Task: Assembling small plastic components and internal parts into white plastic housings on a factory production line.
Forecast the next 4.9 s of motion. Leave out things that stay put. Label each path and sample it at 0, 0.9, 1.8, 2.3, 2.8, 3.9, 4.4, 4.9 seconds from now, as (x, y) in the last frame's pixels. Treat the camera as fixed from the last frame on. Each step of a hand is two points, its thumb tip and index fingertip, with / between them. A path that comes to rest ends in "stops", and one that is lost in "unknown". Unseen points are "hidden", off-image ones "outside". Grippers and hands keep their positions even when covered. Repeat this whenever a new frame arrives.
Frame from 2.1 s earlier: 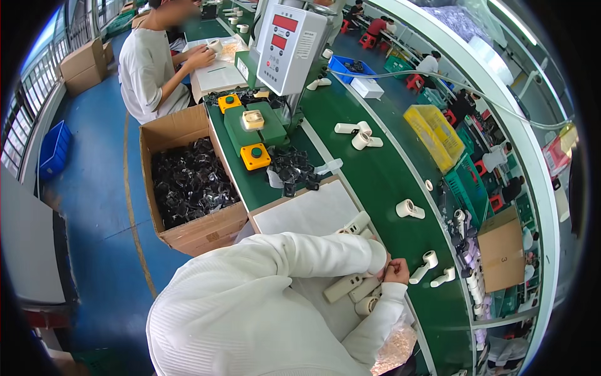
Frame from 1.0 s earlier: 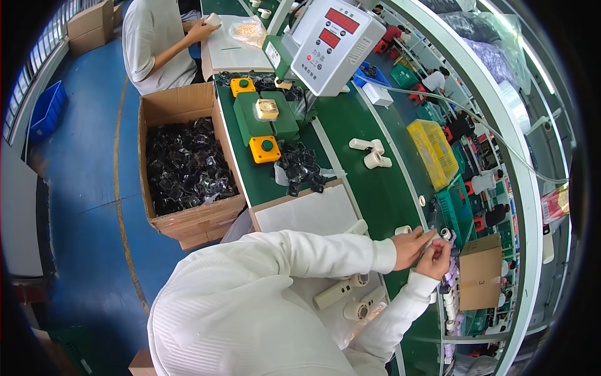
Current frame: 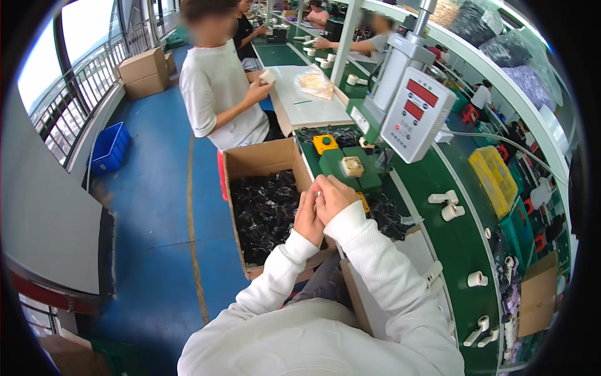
white handheld fan: (318, 195) (293, 84) (285, 82) (291, 75) (291, 76) (280, 50) (277, 60) (281, 64)
left hand: (324, 204)/(322, 182) (298, 101)/(291, 81) (293, 95)/(277, 76) (305, 91)/(287, 72) (304, 93)/(286, 73) (290, 73)/(272, 50) (289, 81)/(271, 59) (291, 85)/(274, 64)
right hand: (327, 195)/(324, 192) (299, 89)/(297, 82) (288, 86)/(285, 76) (298, 82)/(294, 71) (298, 84)/(294, 73) (287, 63)/(282, 58) (284, 72)/(280, 68) (286, 77)/(284, 72)

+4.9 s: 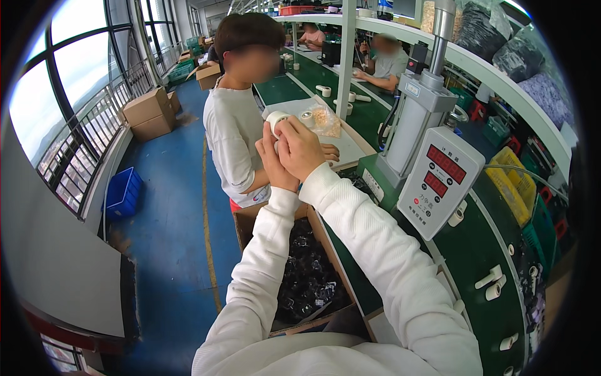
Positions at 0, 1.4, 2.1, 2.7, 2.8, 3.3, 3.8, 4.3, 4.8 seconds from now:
white handheld fan: (277, 124) (279, 103) (280, 117) (278, 123) (280, 123) (275, 126) (276, 128) (278, 129) (282, 157)
left hand: (292, 144)/(269, 124) (293, 129)/(272, 108) (296, 136)/(274, 117) (290, 142)/(271, 123) (289, 141)/(271, 123) (282, 143)/(267, 126) (286, 147)/(268, 128) (287, 148)/(269, 130) (289, 173)/(278, 155)
right hand: (285, 139)/(281, 135) (285, 122)/(282, 119) (287, 129)/(285, 126) (285, 137)/(284, 133) (285, 136)/(284, 132) (282, 139)/(281, 134) (279, 140)/(278, 134) (282, 141)/(281, 134) (288, 164)/(288, 161)

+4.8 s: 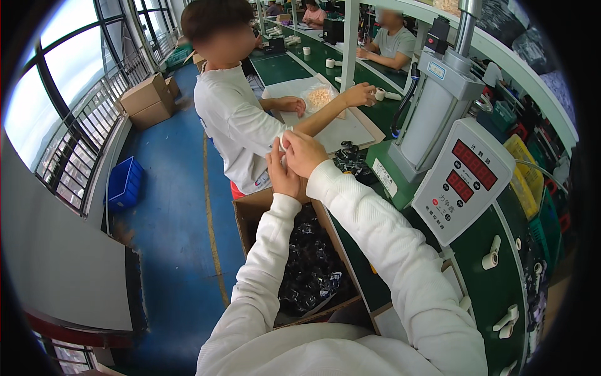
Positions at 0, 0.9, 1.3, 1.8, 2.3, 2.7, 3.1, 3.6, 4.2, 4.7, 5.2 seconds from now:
white handheld fan: (284, 143) (312, 214) (310, 160) (325, 133) (339, 132) (335, 139) hidden hidden hidden hidden hidden
white handheld fan: (491, 255) (491, 255) (491, 255) (491, 255) (491, 255) (491, 255) (491, 255) (491, 255) (491, 255) (511, 304) (506, 327)
white handheld fan: (509, 325) (509, 325) (509, 325) (509, 325) (509, 325) (509, 325) (509, 325) (509, 325) (509, 325) (509, 325) (514, 364)
left hand: (292, 159)/(279, 140) (314, 216)/(305, 200) (309, 172)/(297, 148) (323, 140)/(326, 123) (335, 144)/(341, 129) (323, 178)/(328, 163) (336, 221)/(342, 210) (382, 245)/(388, 236) (465, 336)/(477, 335) (496, 313)/(509, 302) (489, 322)/(501, 316)
right hand: (290, 150)/(290, 147) (306, 311)/(310, 317) (303, 312)/(309, 318) (293, 311)/(299, 317) (290, 306)/(294, 312) (299, 308)/(300, 314) (307, 314)/(304, 317) (404, 333)/(398, 329) outside outside (508, 361)/(509, 361)

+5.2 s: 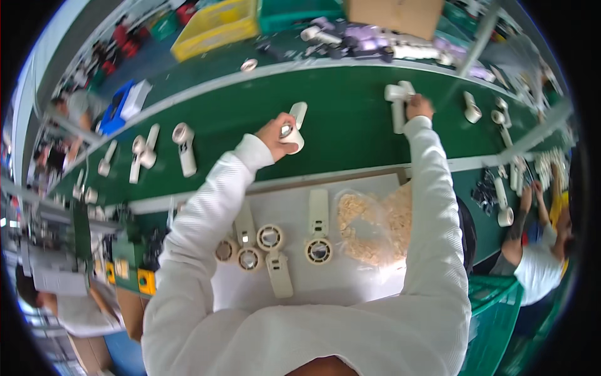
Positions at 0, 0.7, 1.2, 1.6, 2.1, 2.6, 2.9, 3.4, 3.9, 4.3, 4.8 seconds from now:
white handheld fan: (294, 129) (202, 226) (227, 247) (228, 251) stops
white handheld fan: (409, 94) (414, 114) (311, 198) (294, 186) (215, 233) (200, 241) (199, 240) (196, 240) (197, 248) stops
white handheld fan: (150, 148) (150, 148) (150, 148) (150, 148) (150, 148) (177, 130) (184, 128) (162, 194) (202, 291) (196, 281) (196, 281)
clear bag of small beige parts: (377, 224) (377, 224) (377, 224) (377, 224) (377, 224) (377, 224) (377, 224) (377, 224) (368, 224) (381, 221) (393, 219)
left hand: (289, 147)/(291, 124) (212, 259)/(200, 241) (228, 279)/(220, 258) (235, 283)/(230, 262) (185, 270)/(179, 251) (181, 148)/(166, 138) (185, 149)/(173, 139) (142, 214)/(135, 200) (191, 284)/(197, 278) (178, 264)/(175, 244) (182, 242)/(178, 230)
right hand: (407, 96)/(408, 94) (418, 116)/(417, 113) (300, 229)/(296, 228) (284, 227)/(278, 226) (210, 255)/(205, 253) (201, 266)/(197, 263) (203, 265)/(201, 262) (209, 259)/(207, 257) (386, 211)/(380, 202) (376, 225)/(374, 217) (341, 211)/(336, 203)

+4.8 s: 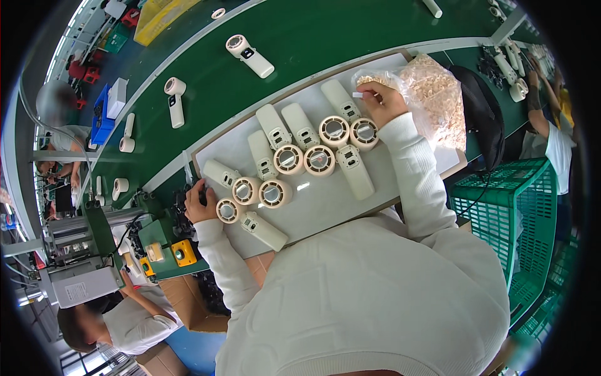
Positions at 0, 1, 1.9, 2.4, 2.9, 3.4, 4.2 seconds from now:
small black plastic piece: hidden (192, 217) (280, 205) (277, 200) (277, 198) (271, 198) (204, 240)
clear bag of small beige parts: (421, 98) (414, 94) (423, 94) (425, 89) (422, 92) (414, 96) (379, 151)
left hand: (210, 193)/(203, 182) (200, 217)/(193, 207) (285, 205)/(289, 199) (282, 202)/(285, 196) (282, 201)/(285, 193) (277, 201)/(279, 194) (213, 242)/(206, 240)
right hand: (369, 99)/(361, 92) (383, 86)/(378, 82) (383, 104)/(379, 101) (399, 91)/(393, 90) (400, 78)/(395, 76) (410, 74)/(405, 66) (211, 247)/(209, 244)

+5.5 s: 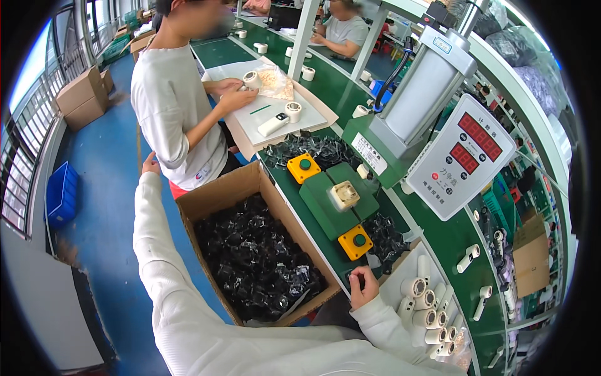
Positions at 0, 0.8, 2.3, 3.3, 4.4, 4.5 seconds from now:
small black plastic piece: (361, 279) (357, 286) (361, 287) (350, 299) (399, 314) (398, 308)
left hand: (157, 166)/(158, 154) (179, 192)/(173, 180) (182, 181)/(175, 179) (207, 284)/(206, 274) (393, 317)/(395, 311) (394, 313)/(396, 308)
right hand: (353, 279)/(353, 276) (349, 285)/(351, 281) (355, 281)/(356, 278) (353, 300)/(355, 295) (407, 318)/(411, 315) (422, 319)/(426, 315)

